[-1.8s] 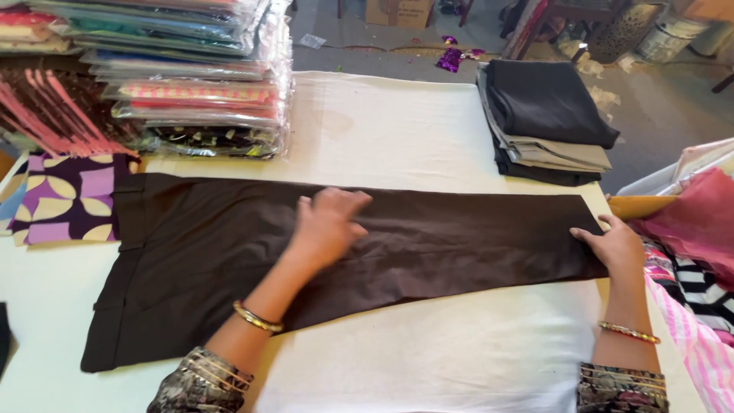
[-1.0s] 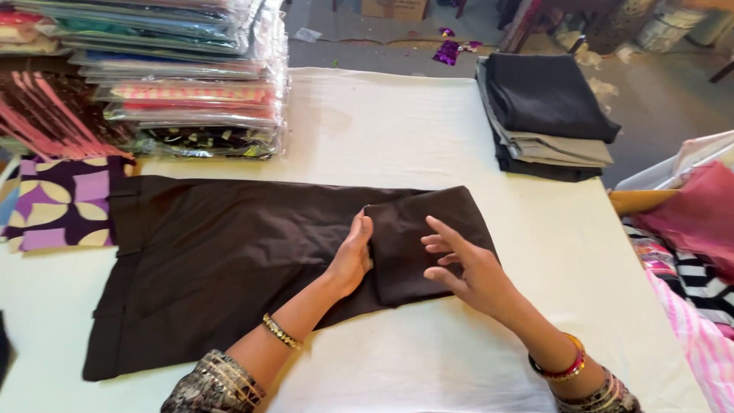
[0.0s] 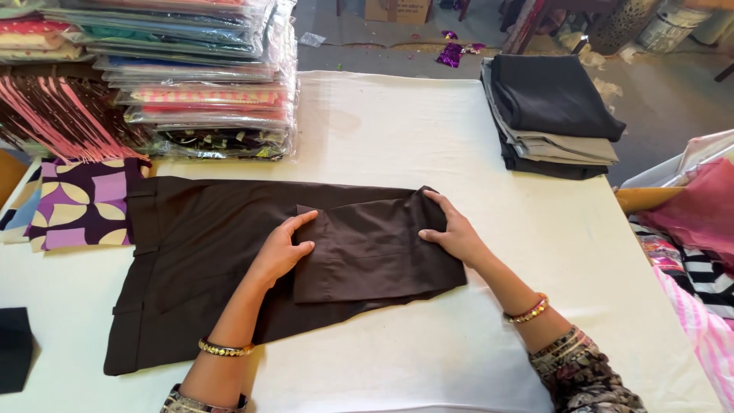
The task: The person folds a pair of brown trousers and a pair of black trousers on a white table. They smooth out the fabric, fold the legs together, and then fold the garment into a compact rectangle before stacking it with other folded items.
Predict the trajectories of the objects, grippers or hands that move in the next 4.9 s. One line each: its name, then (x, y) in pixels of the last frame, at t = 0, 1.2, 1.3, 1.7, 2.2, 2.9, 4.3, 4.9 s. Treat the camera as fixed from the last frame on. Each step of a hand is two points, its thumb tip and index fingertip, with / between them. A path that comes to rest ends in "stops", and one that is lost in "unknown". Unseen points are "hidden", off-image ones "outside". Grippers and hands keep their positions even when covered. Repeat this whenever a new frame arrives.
brown trousers: (298, 258) (403, 246) (400, 247) (403, 248) (397, 251) stops
left hand: (314, 246)/(317, 212) (348, 245)/(353, 208) (344, 240)/(346, 205) (345, 235)/(346, 203) (366, 234)/(348, 197) (345, 270)/(354, 222) (377, 305)/(380, 242) (355, 256)/(340, 207)
right hand: (421, 233)/(427, 190) (419, 282)/(422, 229) (413, 274)/(419, 226) (445, 258)/(434, 222) (386, 263)/(380, 222) (466, 238)/(469, 203) (469, 276)/(470, 238) (510, 255)/(527, 223)

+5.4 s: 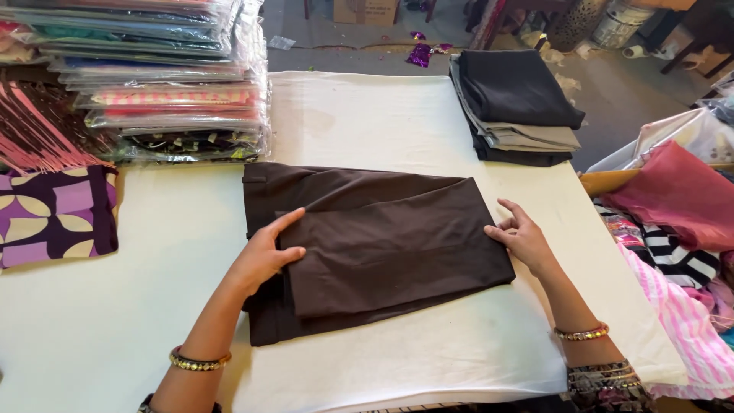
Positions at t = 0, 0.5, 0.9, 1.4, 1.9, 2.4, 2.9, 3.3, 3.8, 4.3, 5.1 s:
brown trousers: (373, 250) (373, 249) (369, 249) (327, 245) (308, 244) (315, 245) (310, 246) (316, 245) (308, 252) (321, 243) (412, 229)
left hand: (308, 254)/(308, 212) (297, 264)/(293, 219) (319, 240)/(314, 204) (307, 223)/(286, 206) (270, 234)/(261, 190) (388, 329)/(402, 282) (374, 313)/(386, 275) (350, 294)/(356, 253) (250, 232)/(222, 208) (289, 208)/(270, 167) (425, 180)/(425, 158)
right hand: (488, 230)/(500, 201) (473, 234)/(494, 197) (458, 230)/(462, 187) (299, 315)/(275, 267) (320, 354)/(286, 303) (357, 168)/(364, 157) (332, 175)/(330, 145) (341, 180)/(347, 150) (332, 190)/(347, 145) (362, 187)/(372, 145) (470, 204)/(482, 172)

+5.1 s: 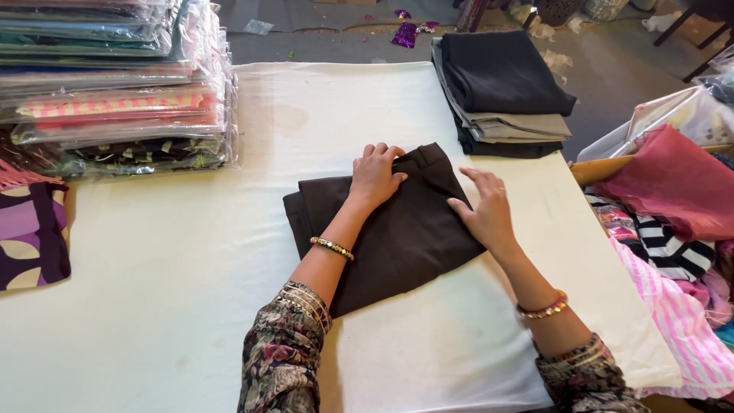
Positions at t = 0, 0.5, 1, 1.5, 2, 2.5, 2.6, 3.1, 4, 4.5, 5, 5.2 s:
brown trousers: (390, 229) (382, 226) (385, 231) (376, 231) (378, 236) (377, 234) (376, 237) (375, 237) (383, 233) (371, 213) (412, 205) (494, 199)
left hand: (403, 176)/(403, 152) (417, 160)/(415, 152) (420, 160)/(412, 148) (333, 187)/(321, 173) (317, 189)/(302, 188) (313, 192)/(289, 190) (315, 194)/(286, 191) (310, 201)/(276, 167) (326, 229)/(319, 197) (313, 204)/(307, 166) (354, 189)/(374, 138) (438, 155)/(486, 120)
right hand: (450, 202)/(462, 167) (411, 179)/(430, 143) (414, 173)/(423, 152) (414, 173)/(422, 148) (410, 162)/(419, 166) (412, 171)/(426, 149) (412, 173)/(427, 146) (404, 183)/(412, 144) (425, 191)/(418, 181) (424, 204)/(418, 166) (470, 220)/(477, 172) (537, 246)/(564, 202)

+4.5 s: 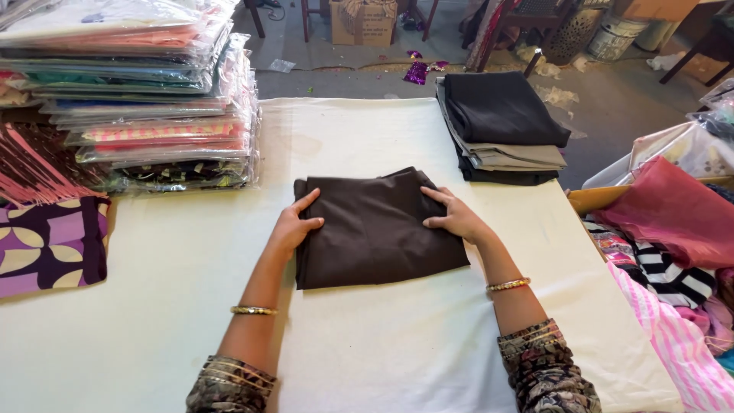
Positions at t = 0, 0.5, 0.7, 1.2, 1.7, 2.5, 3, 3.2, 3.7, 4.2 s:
brown trousers: (376, 229) (437, 206) (557, 177) (652, 106) (564, 60) (564, 54) (555, 62) (558, 60) (582, 52) (539, 120)
left hand: (322, 221)/(318, 186) (360, 206)/(378, 160) (437, 176)/(480, 144) (496, 135)/(518, 133) (496, 93)/(498, 69) (508, 124)/(509, 118) (477, 100)/(467, 79) (461, 91)/(450, 70) (309, 190)/(296, 165) (286, 251)/(278, 219)
right hand: (426, 222)/(420, 186) (469, 236)/(474, 191) (533, 261)/(557, 219) (557, 235)/(596, 198) (489, 145)/(528, 132) (515, 136)/(537, 116) (506, 134)/(518, 126) (509, 135)/(521, 127) (520, 132)/(533, 119) (466, 196)/(470, 172)

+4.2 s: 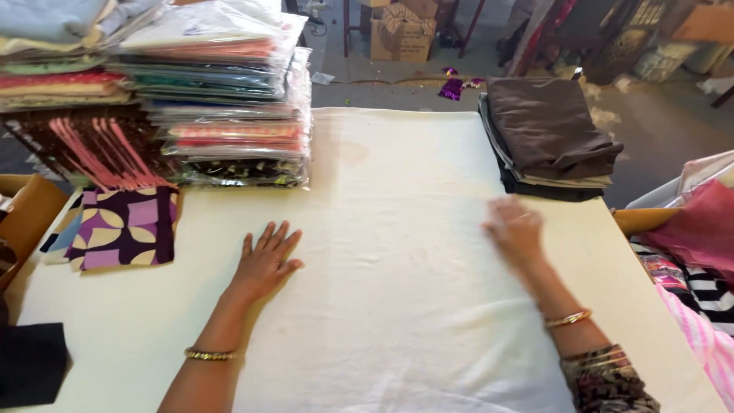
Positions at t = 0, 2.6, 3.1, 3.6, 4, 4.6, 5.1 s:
black trousers: (31, 364) hidden hidden (15, 276) (274, 343) (359, 320) (390, 316)

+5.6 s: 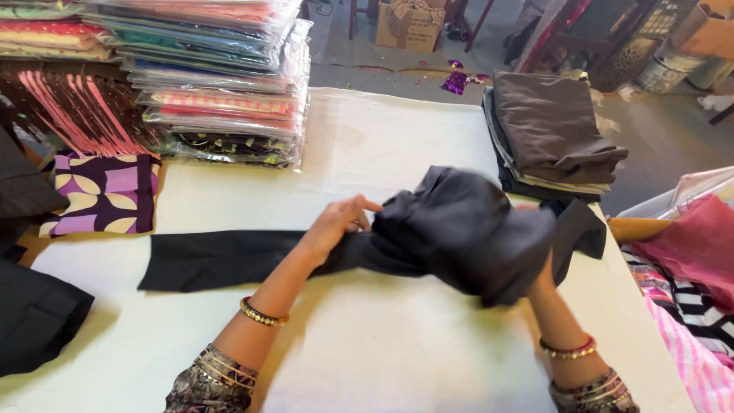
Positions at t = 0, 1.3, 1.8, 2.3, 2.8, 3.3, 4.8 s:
black trousers: (447, 235) (432, 267) (429, 265) (415, 262) (420, 257) (417, 268) (359, 195)
left hand: (368, 208)/(380, 211) (330, 249)/(366, 212) (351, 242)/(362, 227) (338, 232)/(336, 212) (379, 179)/(385, 164) (415, 169)/(427, 169) (254, 121)/(241, 122)
right hand: (490, 254)/(492, 233) (469, 231)/(463, 221) (470, 232)/(467, 212) (487, 227)/(480, 203) (500, 176)/(496, 170) (456, 174)/(435, 176) (402, 220)/(409, 156)

